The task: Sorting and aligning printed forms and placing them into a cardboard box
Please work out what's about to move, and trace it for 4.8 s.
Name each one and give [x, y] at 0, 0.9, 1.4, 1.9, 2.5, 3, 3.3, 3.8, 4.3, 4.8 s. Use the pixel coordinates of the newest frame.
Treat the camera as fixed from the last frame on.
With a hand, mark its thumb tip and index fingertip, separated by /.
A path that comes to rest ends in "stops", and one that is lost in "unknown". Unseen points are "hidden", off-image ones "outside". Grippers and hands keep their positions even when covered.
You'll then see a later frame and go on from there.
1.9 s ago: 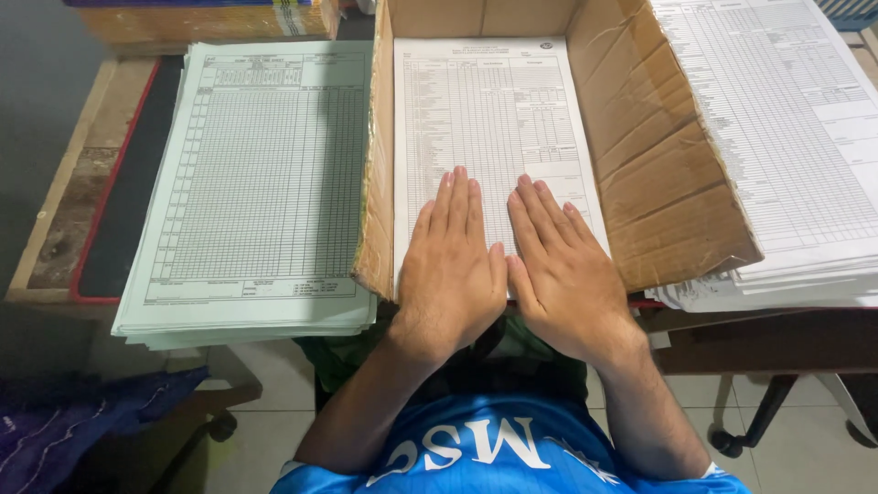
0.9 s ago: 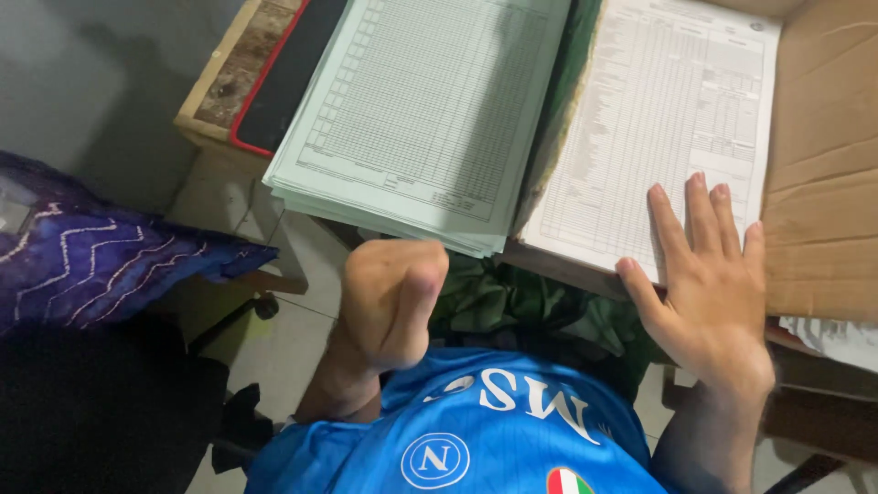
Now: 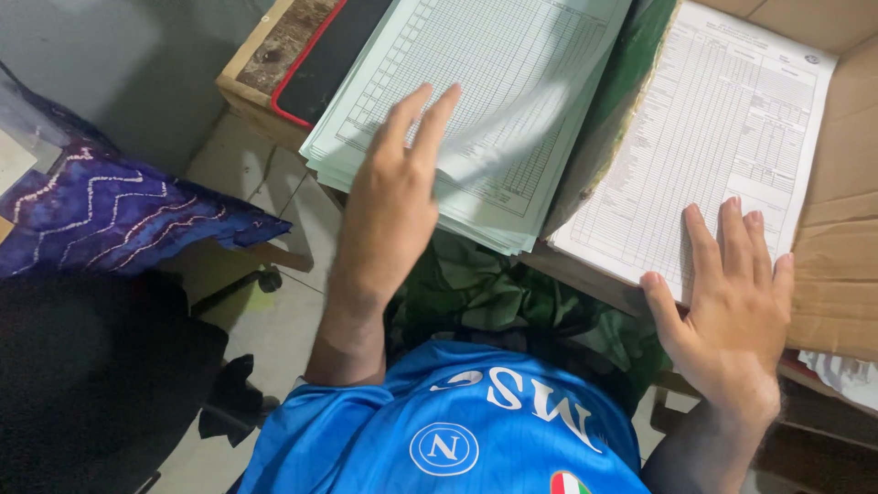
green grid form: [480, 82] [682, 163] [758, 252] [712, 166] [717, 154] [712, 152] [711, 155] [717, 156] [702, 159] [702, 165]
left hand: [416, 169]/[454, 93] [569, 234]/[594, 245] [773, 351]/[776, 340] [707, 281]/[720, 279] [668, 282]/[683, 246] [662, 280]/[677, 242] [666, 281]/[677, 243] [667, 284]/[673, 246] [655, 288]/[676, 249] [655, 283]/[666, 261]
right hand: [652, 274]/[692, 212] [673, 281]/[724, 217] [843, 387]/outside [735, 316]/[737, 311] [745, 298]/[741, 280] [733, 298]/[735, 278] [734, 300]/[735, 278] [776, 327]/[770, 300] [741, 257]/[751, 210] [686, 300]/[694, 270]

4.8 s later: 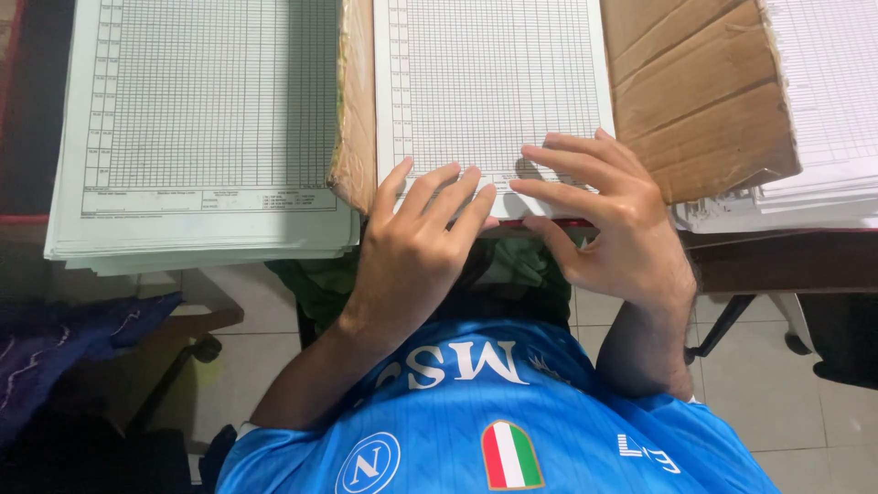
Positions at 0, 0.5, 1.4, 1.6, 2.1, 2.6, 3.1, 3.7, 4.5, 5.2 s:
green grid form: [491, 66] [491, 66] [489, 62] [490, 42] stops
left hand: [492, 211]/[489, 188] [508, 222]/[494, 173] [512, 223]/[489, 170] [513, 185]/[503, 148] [518, 147]/[499, 65] [531, 158]/[507, 66] stops
right hand: [527, 215]/[515, 186] [513, 202]/[500, 160] [495, 161]/[499, 84] [500, 161]/[519, 75] [525, 192]/[546, 110] [858, 184]/[852, 259] [749, 177]/[798, 89] [772, 167]/[798, 108] [755, 174]/[783, 114] [783, 151]/[789, 110]

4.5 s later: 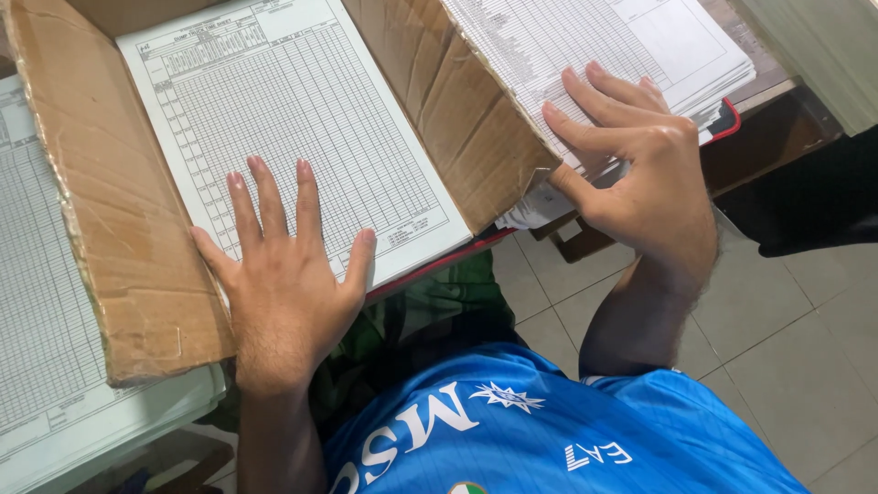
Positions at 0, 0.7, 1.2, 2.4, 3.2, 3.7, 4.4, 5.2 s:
white table form: [587, 30] [587, 30] [581, 19] [450, 150] [270, 181] [268, 167] stops
left hand: [367, 231]/[301, 158] [367, 234]/[303, 161] [367, 234]/[301, 160] [359, 316]/[366, 322] [320, 336]/[305, 309] [320, 317]/[295, 287] [328, 314]/[299, 281] [330, 313]/[296, 279]
right hand: [551, 169]/[544, 113] [556, 146]/[545, 109] [553, 148]/[546, 110] [398, 336]/[386, 319] [368, 304]/[334, 304] [369, 289]/[331, 287] [359, 293]/[336, 279] [366, 295]/[345, 265]

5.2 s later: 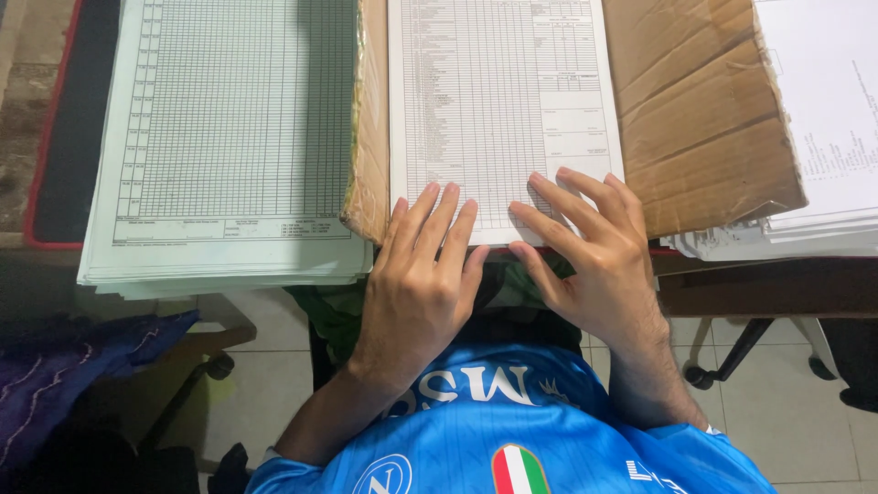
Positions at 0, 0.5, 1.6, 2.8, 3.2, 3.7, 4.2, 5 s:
green grid form: [230, 110] [230, 110] [230, 110] [230, 110] [230, 110] [257, 124] [224, 86] [515, 129]
left hand: [485, 246]/[475, 202] [509, 247]/[490, 192] [499, 165]/[488, 104] [468, 357]/[453, 343] [330, 255]/[255, 176] [303, 220]/[260, 167] [147, 205]/[121, 201] [453, 273]/[461, 284]
right hand: [514, 246]/[517, 210] [518, 247]/[514, 209] [502, 176]/[502, 104] [509, 217]/[524, 129] [504, 226]/[499, 158] [406, 217]/[389, 167] [404, 201]/[393, 140] [607, 313]/[633, 257]

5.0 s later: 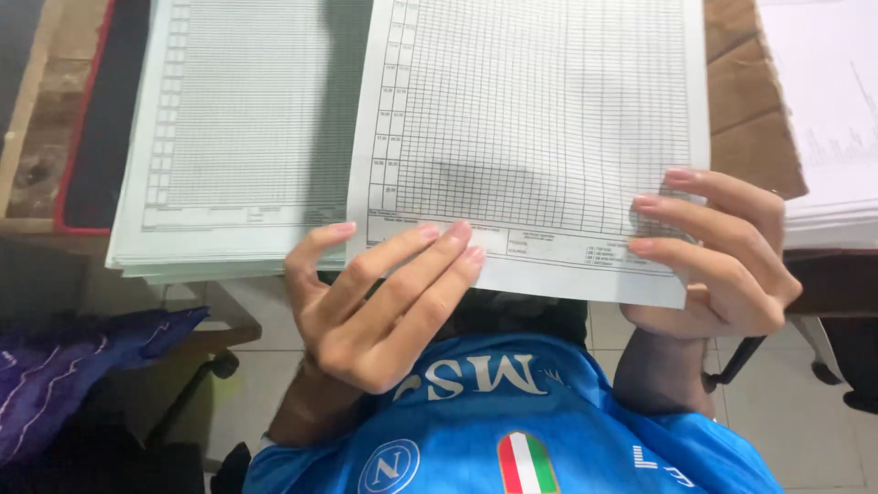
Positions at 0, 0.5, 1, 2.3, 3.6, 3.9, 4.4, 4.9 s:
green grid form: [532, 117] [521, 116] [514, 84] [518, 89] [515, 89] [515, 91] [515, 105] [517, 106]
left hand: [478, 247]/[484, 258] [518, 241]/[527, 233] [493, 235]/[497, 203] [479, 237]/[499, 202] [522, 250]/[521, 185] [518, 235]/[526, 201] [505, 219]/[514, 204] [489, 227]/[507, 210]
right hand: [620, 292]/[645, 238] [604, 240]/[603, 241] [591, 238]/[566, 212] [553, 231]/[555, 214] [522, 208]/[513, 170] [541, 226]/[519, 181] [547, 231]/[541, 208] [546, 227]/[538, 215]

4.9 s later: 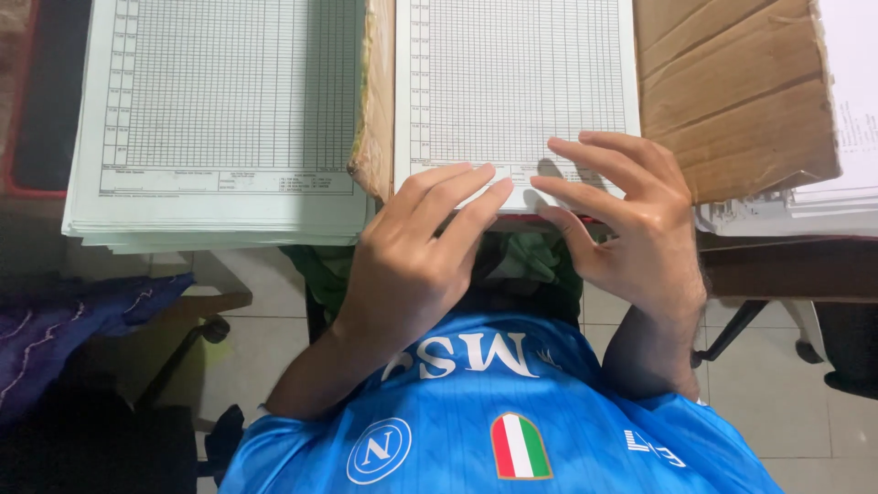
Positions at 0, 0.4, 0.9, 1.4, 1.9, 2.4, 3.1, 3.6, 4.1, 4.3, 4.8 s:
green grid form: [517, 62] [510, 76] [512, 82] [518, 58] [519, 34] stops
white form with text and small table: [855, 75] [855, 75] [855, 75] [855, 75] [855, 75] [855, 75] outside outside outside outside outside
left hand: [480, 199]/[501, 182] [390, 216]/[399, 208] [500, 212]/[504, 170] [523, 171]/[512, 84] [521, 173]/[525, 78] [521, 178]/[512, 78] [520, 177]/[504, 73] [518, 177]/[504, 73] [519, 178]/[505, 74] [520, 179]/[504, 74] [523, 179]/[509, 80]
right hand: [543, 201]/[535, 187] [539, 201]/[535, 189] [538, 200]/[534, 191] [540, 180]/[541, 184] [531, 155]/[533, 77] [653, 274]/[641, 257] [805, 145]/[833, 93] outside outside outside outside

